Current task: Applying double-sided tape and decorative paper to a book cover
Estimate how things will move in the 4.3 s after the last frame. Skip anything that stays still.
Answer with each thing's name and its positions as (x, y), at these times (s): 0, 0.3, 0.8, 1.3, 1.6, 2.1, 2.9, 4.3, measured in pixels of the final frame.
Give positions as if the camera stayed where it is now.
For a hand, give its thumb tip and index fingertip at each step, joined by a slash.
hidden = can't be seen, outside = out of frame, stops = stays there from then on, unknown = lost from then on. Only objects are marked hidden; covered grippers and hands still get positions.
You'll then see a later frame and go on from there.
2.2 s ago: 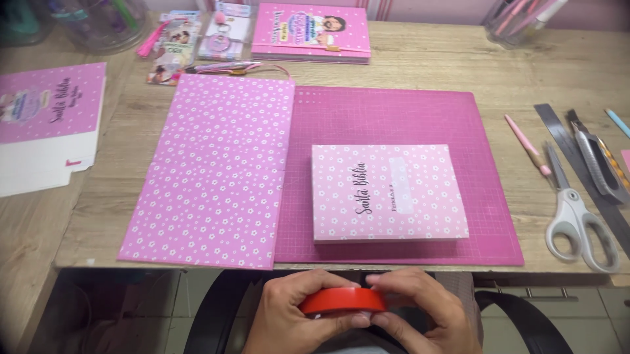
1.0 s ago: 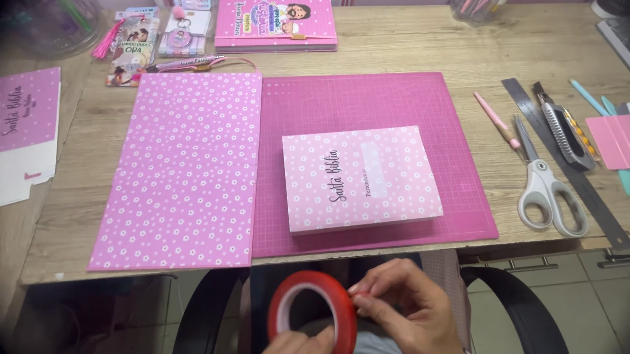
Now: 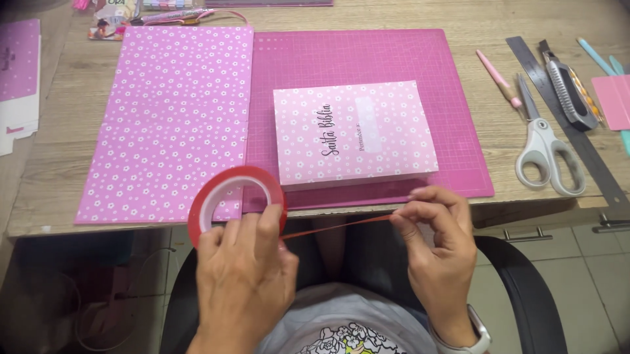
red double-sided tape roll: (237, 209) (236, 205) (236, 196) (231, 196) (231, 193) (229, 192) (228, 190) (223, 190)
left hand: (283, 239)/(279, 206) (303, 219)/(267, 198) (285, 191)/(274, 175) (286, 190)/(275, 177) (287, 190)/(275, 177) (286, 187)/(276, 177) (286, 186)/(278, 177) (281, 183)/(272, 184)
right hand: (394, 214)/(399, 213) (429, 196)/(432, 197) (445, 177)/(447, 180) (444, 172)/(445, 176) (443, 171)/(446, 175) (445, 170)/(447, 175) stops

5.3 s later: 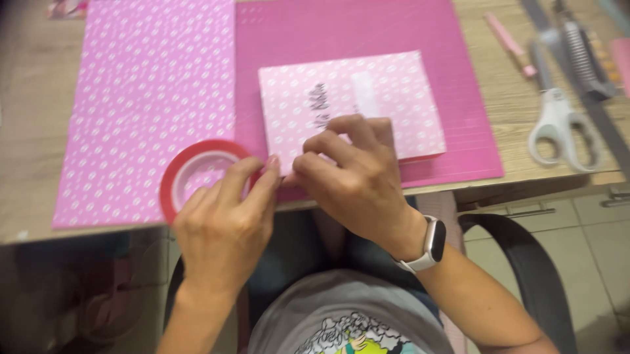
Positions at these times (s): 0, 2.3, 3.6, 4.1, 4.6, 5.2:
red double-sided tape roll: (209, 185) (164, 198) (163, 197) (162, 195) (210, 220) (209, 128)
white and grey scissors: (556, 108) hidden hidden (305, 133) (545, 137) outside
left hand: (274, 170)/(278, 161) (245, 194)/(240, 187) (239, 195)/(239, 189) (242, 190)/(231, 175) (245, 158)/(252, 135) (254, 147)/(285, 111)

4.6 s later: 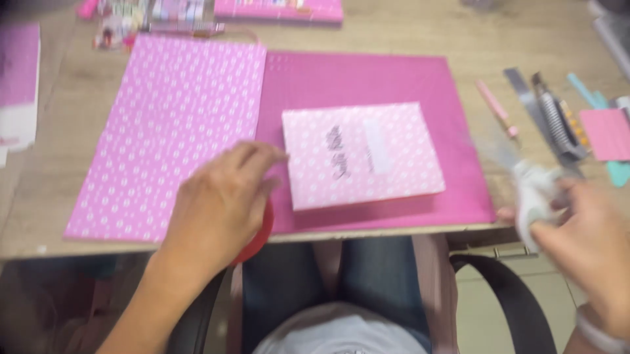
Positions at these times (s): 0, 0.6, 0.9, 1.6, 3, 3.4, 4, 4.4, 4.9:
red double-sided tape roll: (246, 234) (241, 178) stops
light pink floral Santa Biblia book: (361, 155) (361, 155) (361, 155) (417, 182) hidden hidden (363, 188) (398, 103) (412, 67)
white and grey scissors: (532, 187) (615, 116) stops
pink squeegee with black felt edge: (606, 134) (606, 134) (606, 134) (606, 134) (606, 134) outside (508, 78) (482, 78) (445, 126)
left hand: (275, 183)/(283, 163) (277, 174)/(308, 145) (281, 147)/(310, 121) (362, 228)/(382, 180) unknown
right hand: (522, 217)/(542, 189) (468, 200)/(469, 168) (405, 235)/(453, 166) (484, 193)/(478, 163) (566, 91)/(553, 74) (617, 110)/outside (492, 83)/(530, 21) (471, 84)/(503, 22) (434, 136)/(451, 73)

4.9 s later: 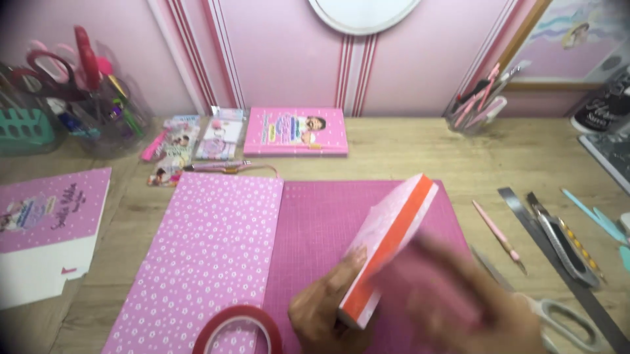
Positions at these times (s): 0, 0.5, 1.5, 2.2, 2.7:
light pink floral Santa Biblia book: (388, 246) (395, 251) (370, 276) (409, 269) (406, 267)
pink squeegee with black felt edge: (428, 285) (422, 285) (486, 211) hidden hidden
left hand: (369, 293)/(360, 259) (383, 301)/(364, 266) (357, 314)/(356, 273) (392, 312)/(381, 273) (397, 314)/(377, 269)
right hand: (418, 299)/(428, 237) (412, 301)/(425, 235) (480, 220)/(482, 182) (377, 315)/(384, 281) (367, 329)/(381, 281)

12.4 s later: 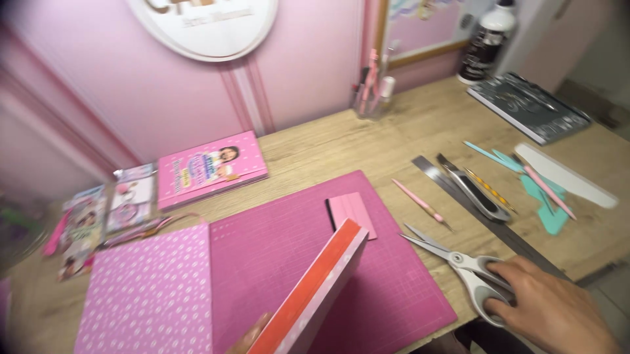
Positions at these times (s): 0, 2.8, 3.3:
light pink floral Santa Biblia book: (310, 293) (270, 278) (314, 314)
white and grey scissors: (465, 265) (478, 284) (478, 284)
left hand: (268, 316)/(269, 307) (212, 331)/(219, 303) unknown
right hand: (490, 301)/(490, 269) (300, 296)/(292, 268) (319, 281)/(298, 277)

